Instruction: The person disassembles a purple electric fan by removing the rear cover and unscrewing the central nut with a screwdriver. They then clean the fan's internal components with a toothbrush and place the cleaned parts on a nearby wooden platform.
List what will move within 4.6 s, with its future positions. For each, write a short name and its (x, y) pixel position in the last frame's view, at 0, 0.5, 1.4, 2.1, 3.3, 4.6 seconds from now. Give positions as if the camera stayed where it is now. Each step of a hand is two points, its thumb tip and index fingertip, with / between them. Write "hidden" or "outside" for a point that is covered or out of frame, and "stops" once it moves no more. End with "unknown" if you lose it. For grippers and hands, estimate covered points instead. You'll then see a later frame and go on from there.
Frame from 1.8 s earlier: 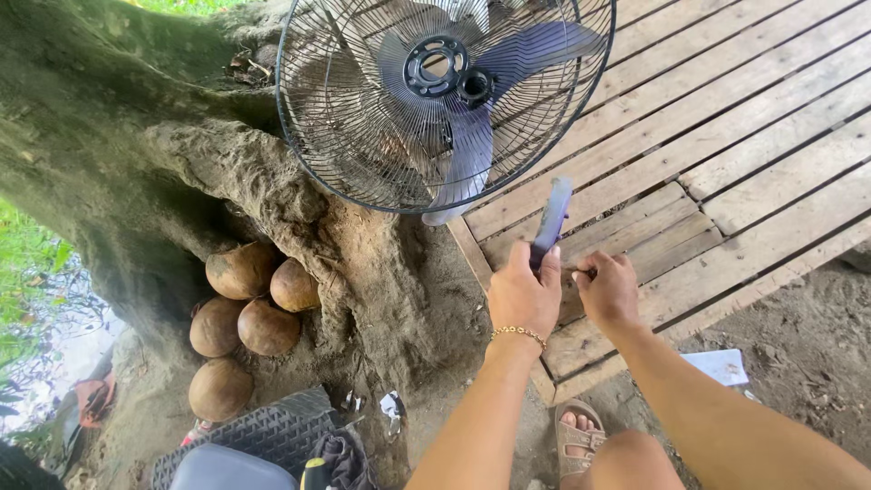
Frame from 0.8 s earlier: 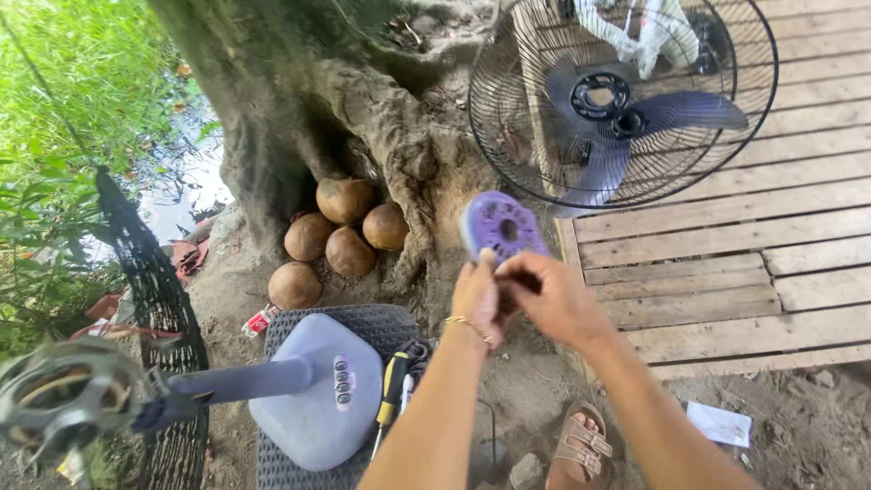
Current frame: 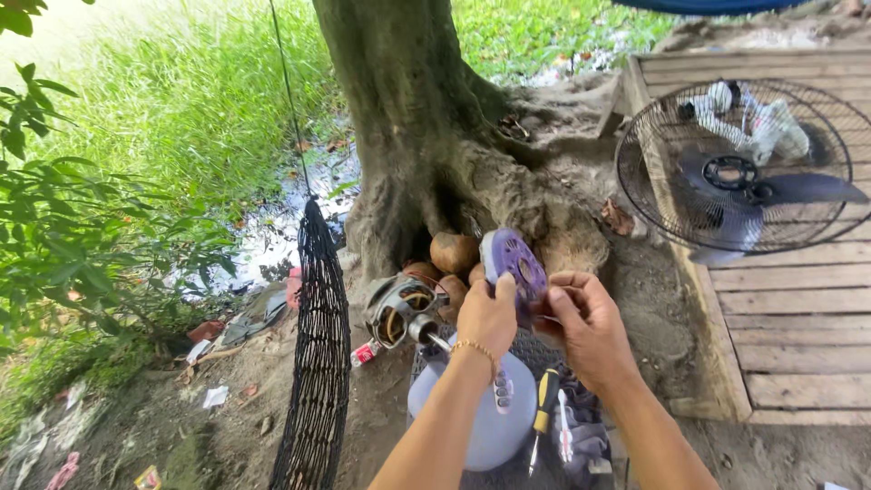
purple round motor cover: (514, 274) (526, 321) (445, 319) (438, 302) (437, 302) (445, 301)
left hand: (509, 271)/(506, 284) (515, 316)/(486, 328) (426, 331)/(392, 315) (416, 321)/(386, 297) (436, 296)/(422, 257) (447, 298)/(426, 266)
right hand: (556, 295)/(551, 289) (580, 296)/(570, 302) (500, 303)/(493, 308) (487, 294)/(480, 299) (459, 304)/(456, 302) (464, 297)/(470, 300)

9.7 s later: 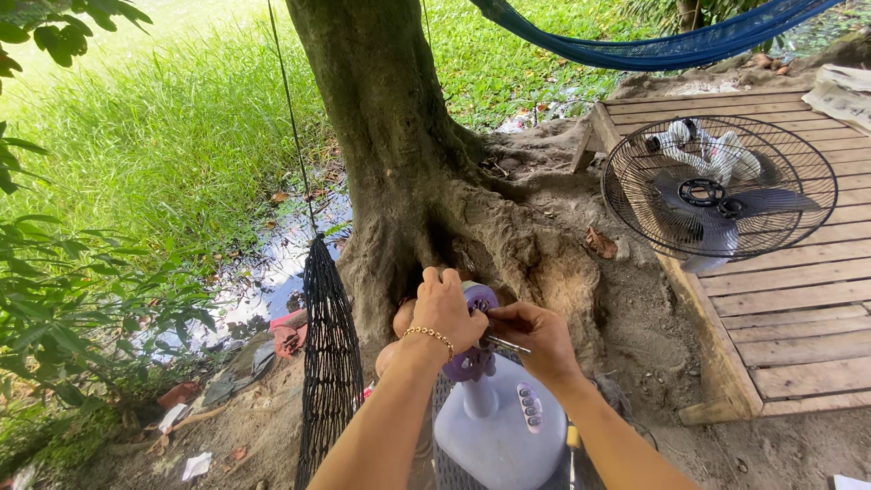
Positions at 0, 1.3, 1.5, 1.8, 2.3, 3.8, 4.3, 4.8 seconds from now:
purple round motor cover: (476, 328) (476, 332) (476, 332) (474, 330) (474, 330) (470, 340) (495, 341) (473, 323)
yellow and black screwdriver: (573, 440) (573, 440) (573, 440) (573, 440) (573, 440) (563, 427) (555, 386) (569, 331)
left hand: (476, 316)/(451, 285) (476, 319)/(450, 288) (477, 320)/(451, 291) (474, 319)/(450, 289) (473, 320)/(449, 291) (460, 281)/(435, 284) (482, 278)/(482, 252) (581, 328)/(555, 325)
right hand: (498, 330)/(492, 317) (493, 324)/(495, 313) (493, 323)/(491, 314) (493, 321)/(496, 315) (494, 327)/(491, 312) (526, 455)/(535, 447) (560, 347)/(564, 364) (580, 255)/(559, 280)

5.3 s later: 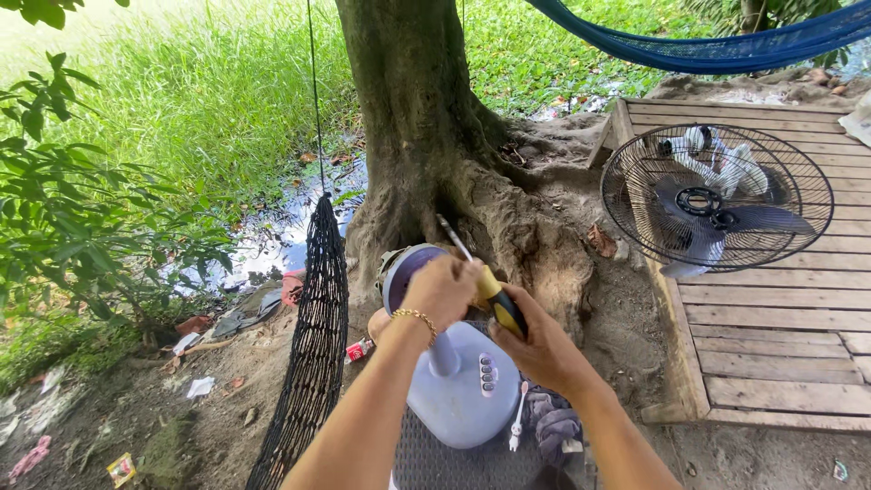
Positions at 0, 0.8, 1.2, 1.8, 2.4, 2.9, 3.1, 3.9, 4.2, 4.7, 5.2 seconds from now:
purple round motor cover: (408, 278) (429, 285) (429, 285) (430, 285) (429, 286) (430, 284) (429, 285) (436, 291) stops
yellow and black screwdriver: (490, 289) (495, 316) (493, 321) (494, 317) (492, 314) (493, 303) (493, 306) (508, 311) stops
left hand: (473, 261)/(456, 275) (422, 273)/(389, 247) (419, 275)/(385, 251) (418, 275)/(393, 251) (419, 276)/(396, 253) (415, 274)/(396, 250) (417, 272)/(397, 248) (423, 275)/(406, 247) stops
right hand: (491, 329)/(497, 292) (506, 342)/(514, 317) (504, 346)/(508, 324) (506, 346)/(512, 318) (503, 343)/(509, 308) (516, 335)/(530, 302) (522, 316)/(534, 303) (531, 329)/(552, 301) (524, 328)/(547, 296) (552, 311)/(552, 324) (547, 318)/(540, 318)

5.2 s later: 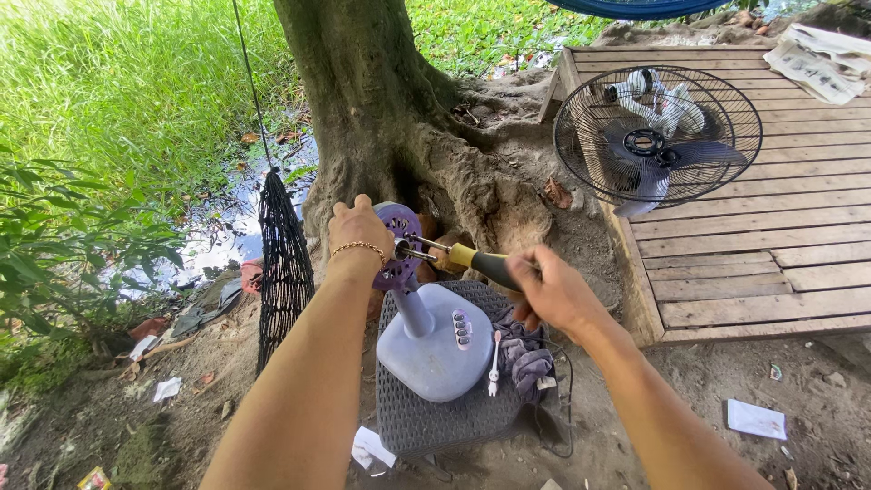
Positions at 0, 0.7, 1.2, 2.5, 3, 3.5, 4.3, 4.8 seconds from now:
purple round motor cover: (399, 245) (396, 244) (395, 245) (394, 245) (394, 246) (380, 241) (380, 241) (390, 241)
yellow and black screwdriver: (470, 257) (466, 260) (465, 259) (465, 253) (469, 245) (511, 274) (445, 348) (421, 333)
left hand: (390, 236)/(365, 213) (388, 235)/(363, 213) (387, 236)/(362, 214) (387, 236)/(360, 215) (390, 237)/(362, 214) (366, 268)/(383, 257) (406, 290)/(390, 258) (385, 279)/(379, 254)
right hand: (509, 259)/(503, 262) (506, 264)/(505, 255) (508, 259)/(502, 269) (486, 274)/(489, 245) (492, 262)/(499, 242) (492, 265)/(502, 257) (403, 312)/(402, 311) (404, 283)/(405, 277)

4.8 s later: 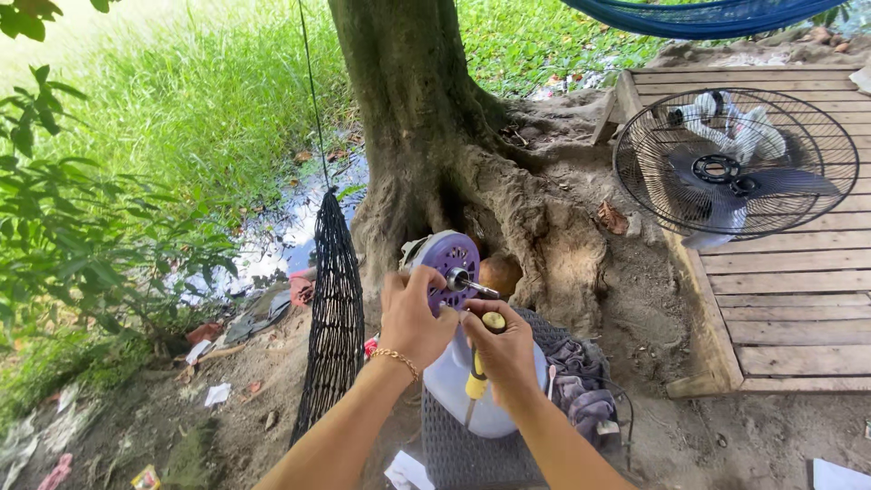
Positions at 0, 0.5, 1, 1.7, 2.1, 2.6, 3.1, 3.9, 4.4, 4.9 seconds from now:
yellow and black screwdriver: (479, 370) (451, 375) (453, 379) (456, 375) (451, 377) (447, 377) (454, 378) (464, 371) (485, 354) (525, 341)
left hand: (443, 311)/(438, 284) (445, 304)/(456, 284) (446, 308)/(449, 304) (442, 312)/(451, 290) (446, 312)/(451, 294) (444, 311)/(449, 295) (446, 308)/(452, 297) (447, 302)/(457, 291) (443, 298)/(450, 288) (433, 298)/(440, 285)
right hand: (462, 315)/(463, 309) (458, 308)/(461, 304) (465, 305)/(462, 311) (459, 301)/(462, 305) (460, 303)/(461, 304) (456, 301)/(459, 303) (456, 301)/(459, 303) (522, 312)/(500, 332) (538, 353)/(517, 361) (538, 369)/(550, 345)

